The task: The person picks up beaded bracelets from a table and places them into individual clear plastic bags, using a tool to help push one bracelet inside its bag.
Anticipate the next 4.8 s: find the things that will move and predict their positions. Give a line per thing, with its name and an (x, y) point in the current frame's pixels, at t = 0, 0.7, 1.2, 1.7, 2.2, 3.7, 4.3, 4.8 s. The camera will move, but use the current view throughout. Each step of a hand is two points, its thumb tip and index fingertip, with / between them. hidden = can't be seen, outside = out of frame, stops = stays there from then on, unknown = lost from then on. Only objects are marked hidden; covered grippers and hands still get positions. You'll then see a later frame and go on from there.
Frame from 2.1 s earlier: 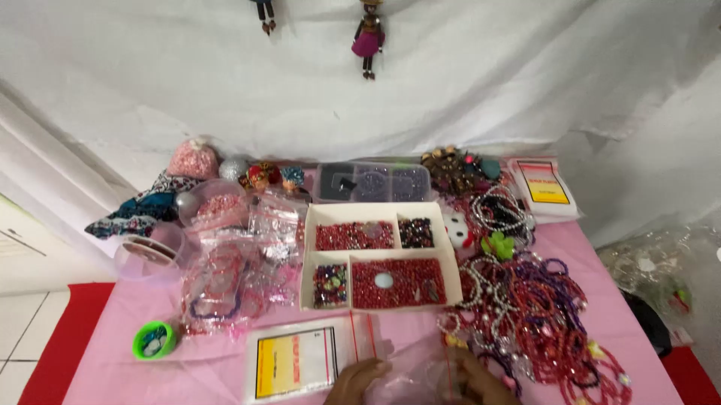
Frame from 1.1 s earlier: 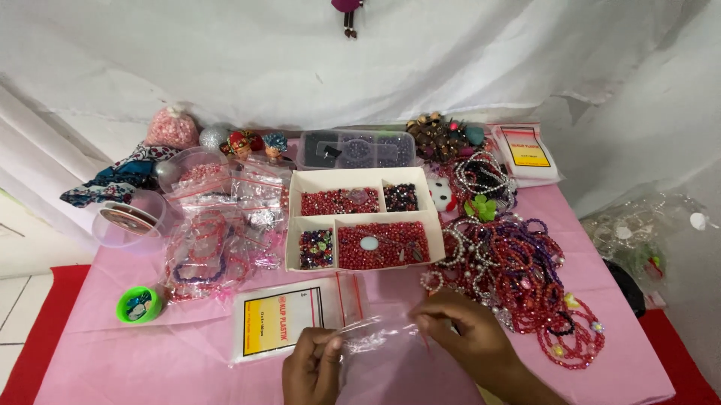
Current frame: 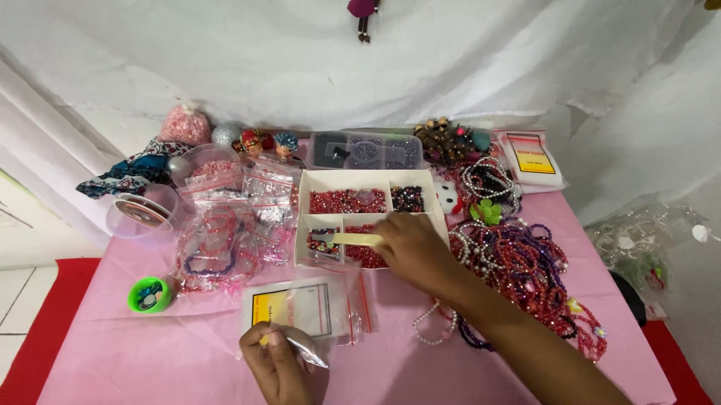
small clear zip bag: (299, 348) (370, 303) (385, 298) (380, 302) (382, 303) (385, 317) (384, 317) (389, 321)
silver and white beaded bracelet: hidden hidden hidden hidden hidden (542, 234) (503, 270) (556, 226)
bunch of red and purple bracelets: (520, 261) (520, 261) (520, 261) (520, 261) (520, 261) (579, 243) (532, 281) (525, 269)
left hand: (275, 336)/(278, 331) (317, 318)/(319, 305) (403, 325)/(377, 255) (393, 327)/(377, 271) (402, 335)/(384, 276) (389, 346)/(402, 292) (386, 352)/(405, 289) (401, 359)/(408, 292)
right hand: (377, 248)/(376, 237) (397, 291)/(392, 294) (398, 293)/(404, 300) (386, 303)/(385, 306) (394, 293)/(409, 307) (589, 236)/(575, 209) (520, 268)/(507, 260) (589, 207)/(578, 206)

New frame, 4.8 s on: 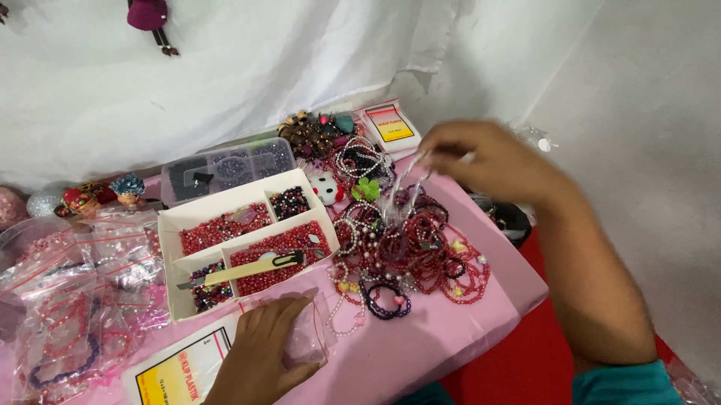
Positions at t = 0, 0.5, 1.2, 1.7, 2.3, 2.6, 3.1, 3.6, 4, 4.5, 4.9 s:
small clear zip bag: (302, 332) (273, 347) (232, 391) stops
cream utility knife: (244, 270) (244, 270) (244, 270) (244, 270) (244, 270) (244, 270) (244, 270) (244, 267) (238, 233) (312, 273) (315, 286)
silver and white beaded bracelet: (406, 189) (315, 289) (281, 286) (266, 288) (263, 283) (268, 287) (262, 291) (224, 293) (237, 298) (260, 295) (257, 313)
left hand: (325, 362)/(312, 295) (301, 341)/(290, 292) (238, 303)/(263, 291) (225, 294)/(249, 286) (233, 290)/(252, 277) (232, 297)/(245, 274) (265, 309)/(270, 299) (225, 322)/(219, 275) (238, 326)/(236, 278) (269, 320)/(270, 310) (276, 317)/(280, 303)
right hand: (422, 164)/(417, 165) (320, 252)/(314, 268) (303, 249)/(293, 264) (308, 269)/(284, 270) (305, 272)/(265, 247) (298, 289)/(256, 258) (279, 313)/(260, 285) (254, 269)/(250, 254) (251, 246)/(258, 239) (293, 293)/(295, 297) (287, 317)/(288, 308)

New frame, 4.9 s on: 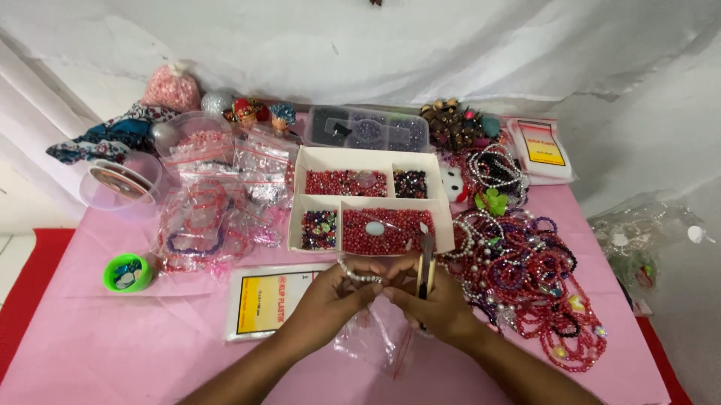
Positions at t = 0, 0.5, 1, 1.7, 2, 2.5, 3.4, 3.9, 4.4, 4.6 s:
cream utility knife: (425, 273) (428, 275) (423, 279) (420, 295) (414, 297) (411, 297) (395, 279) (395, 289) (387, 295) (386, 294)
silver and white beaded bracelet: (360, 273) (362, 275) (359, 278) (358, 280) (359, 277) (358, 277) (330, 257) stops
left hand: (380, 285)/(384, 274) (379, 291)/(380, 285) (382, 292)/(382, 285) (379, 294)/(377, 291) (376, 297)/(375, 293) (372, 299)/(371, 297) (351, 264)/(361, 269) stops
right hand: (386, 290)/(388, 282) (392, 282)/(390, 288) (390, 285)/(385, 291) (388, 293)/(386, 299) (385, 293)/(385, 301) (383, 294)/(382, 302) (392, 290)/(380, 258) (389, 294)/(376, 270) stops

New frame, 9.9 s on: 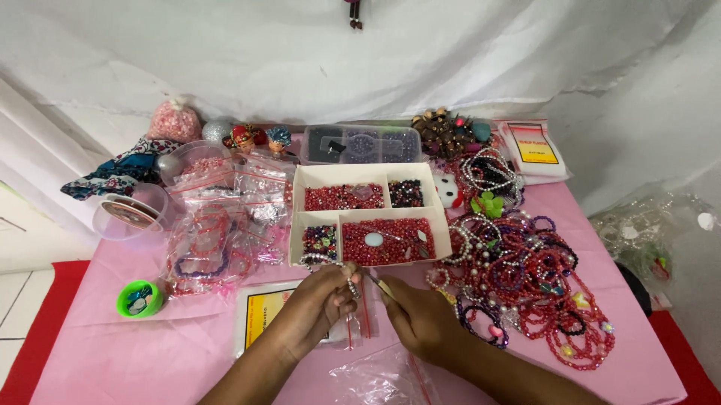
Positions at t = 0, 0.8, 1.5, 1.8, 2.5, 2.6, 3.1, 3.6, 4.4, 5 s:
cream utility knife: (388, 291) (398, 292) (398, 276) (381, 305) (396, 308) stops
silver and white beaded bracelet: (335, 266) (340, 270) (340, 268) (340, 269) (362, 284) (370, 278) (386, 296) (381, 301) (391, 317) (392, 318)
left hand: (352, 268)/(356, 275) (356, 277)/(365, 267) (351, 276)/(357, 264) (346, 275)/(351, 265) (374, 294)/(380, 286) (367, 287)/(377, 278) (381, 302)/(381, 283) (374, 293)/(373, 289) (384, 306)/(363, 298) (382, 306)/(362, 293)
right hand: (387, 302)/(374, 278) (392, 298)/(382, 272) (396, 285)/(394, 264) (378, 308)/(363, 285) (384, 302)/(374, 291) (405, 293)/(397, 289) (385, 296)/(376, 275) (389, 295)/(379, 289) (384, 293)/(377, 289) (384, 295)/(373, 292)

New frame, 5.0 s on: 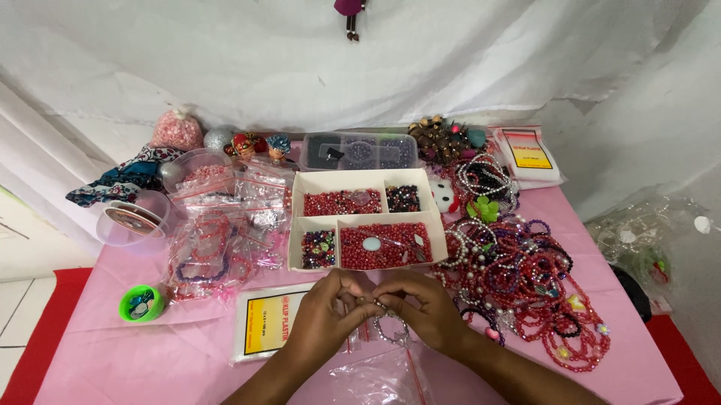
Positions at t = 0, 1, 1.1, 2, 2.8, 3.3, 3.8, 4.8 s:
small clear zip bag: (377, 378) (377, 378) (377, 378) (377, 378) (377, 378) (391, 371) (376, 356) (367, 295)
silver and white beaded bracelet: (390, 322) (389, 321) (389, 321) (389, 324) (401, 294) (435, 274) (435, 275) (410, 276)
left hand: (380, 310)/(360, 297) (381, 311)/(374, 295) (380, 310)/(378, 294) (370, 303)/(369, 297) (382, 309)/(375, 287) (401, 376)/(401, 328) (388, 348)/(385, 346) (354, 290)/(366, 285)
right hand: (381, 299)/(371, 296) (383, 299)/(375, 293) (384, 298)/(380, 300) (381, 297)/(378, 301) (412, 281)/(411, 269) (448, 259)/(430, 262) (439, 259)/(424, 273) (413, 266)/(399, 274)

